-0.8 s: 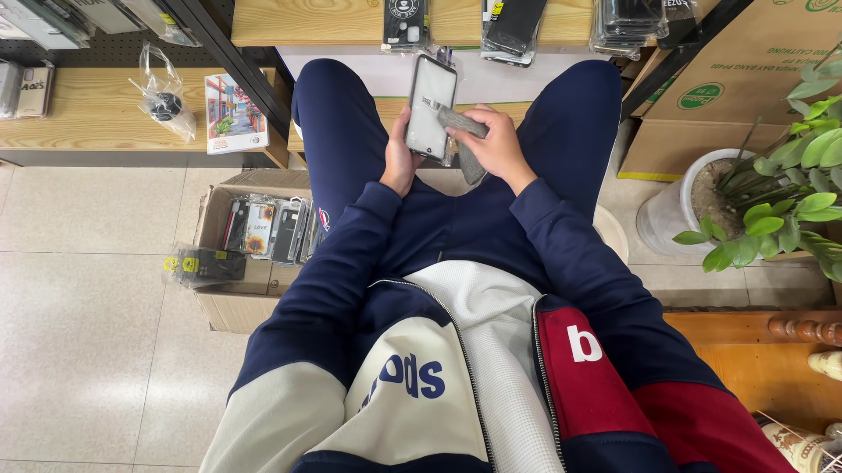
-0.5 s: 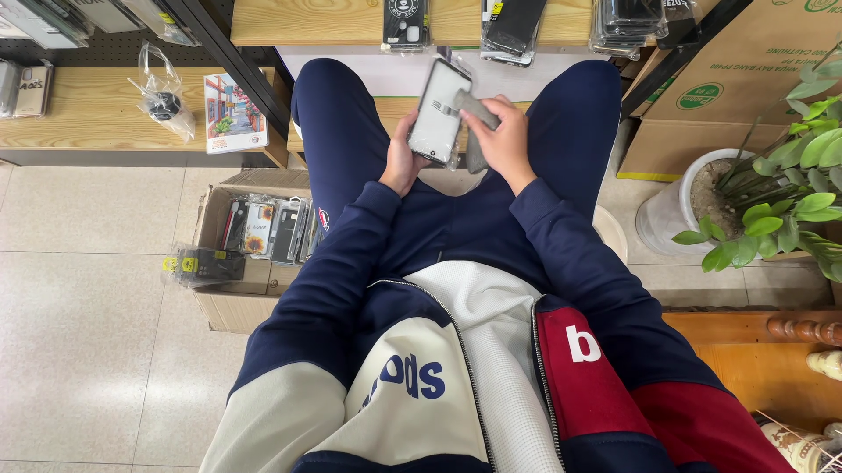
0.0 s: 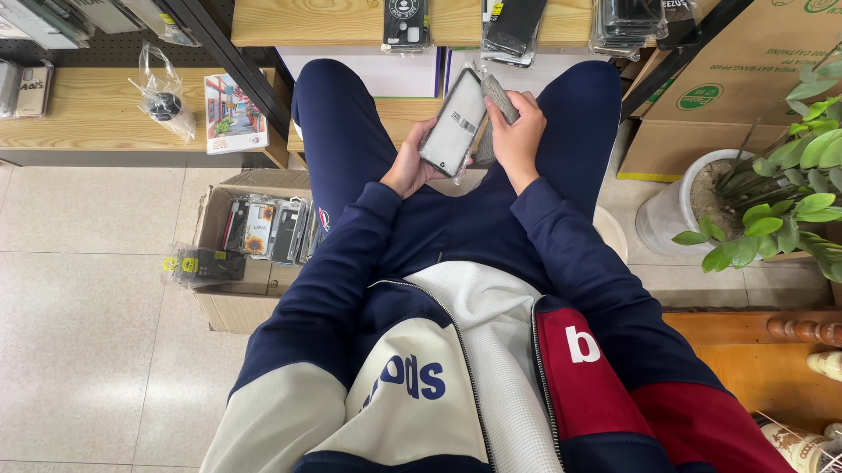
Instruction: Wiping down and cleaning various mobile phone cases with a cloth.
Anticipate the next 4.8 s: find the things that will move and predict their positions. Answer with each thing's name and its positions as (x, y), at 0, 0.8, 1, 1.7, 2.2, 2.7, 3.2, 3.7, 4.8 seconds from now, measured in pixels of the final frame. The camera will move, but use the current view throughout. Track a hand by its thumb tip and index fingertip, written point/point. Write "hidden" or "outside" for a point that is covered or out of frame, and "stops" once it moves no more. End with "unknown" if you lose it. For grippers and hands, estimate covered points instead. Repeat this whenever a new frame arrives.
black phone case in plastic wrap: (455, 122) (456, 122) (455, 128) (426, 106) (441, 110) (434, 106) (420, 105) (408, 107) (528, 21)
gray cleaning cloth: (496, 110) (451, 134) (465, 122) (464, 134) (483, 110) (475, 117) (455, 139) (447, 140) (513, 74)
left hand: (438, 114)/(455, 117) (410, 106)/(444, 122) (419, 102)/(451, 119) (411, 115)/(408, 100) (420, 120)/(431, 111) (423, 114)/(417, 100) (410, 112)/(400, 96) (417, 110)/(392, 96) (411, 114)/(407, 98)
right hand: (489, 99)/(493, 98) (438, 140)/(439, 132) (456, 123)/(456, 118) (447, 129)/(452, 127) (471, 102)/(476, 103) (463, 106)/(468, 109) (441, 141)/(444, 135) (433, 158)/(442, 124) (535, 40)/(530, 38)

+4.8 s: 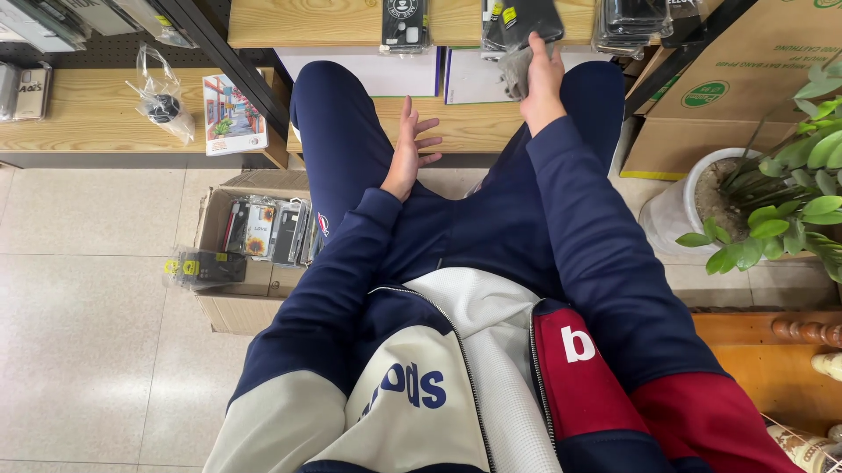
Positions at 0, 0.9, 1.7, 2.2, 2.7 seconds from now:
gray cleaning cloth: (516, 72) (513, 117) (510, 125) stops
black phone case with round white logo: (404, 24) (404, 24) (404, 24) (420, 12) (416, 7)
left hand: (412, 114)/(409, 97) (399, 71)/(401, 68) (385, 44)/(386, 44) (399, 33)/(406, 35) (406, 28)/(406, 31)
right hand: (537, 37)/(532, 36) (513, 79)/(502, 95) (506, 89)/(500, 101) stops

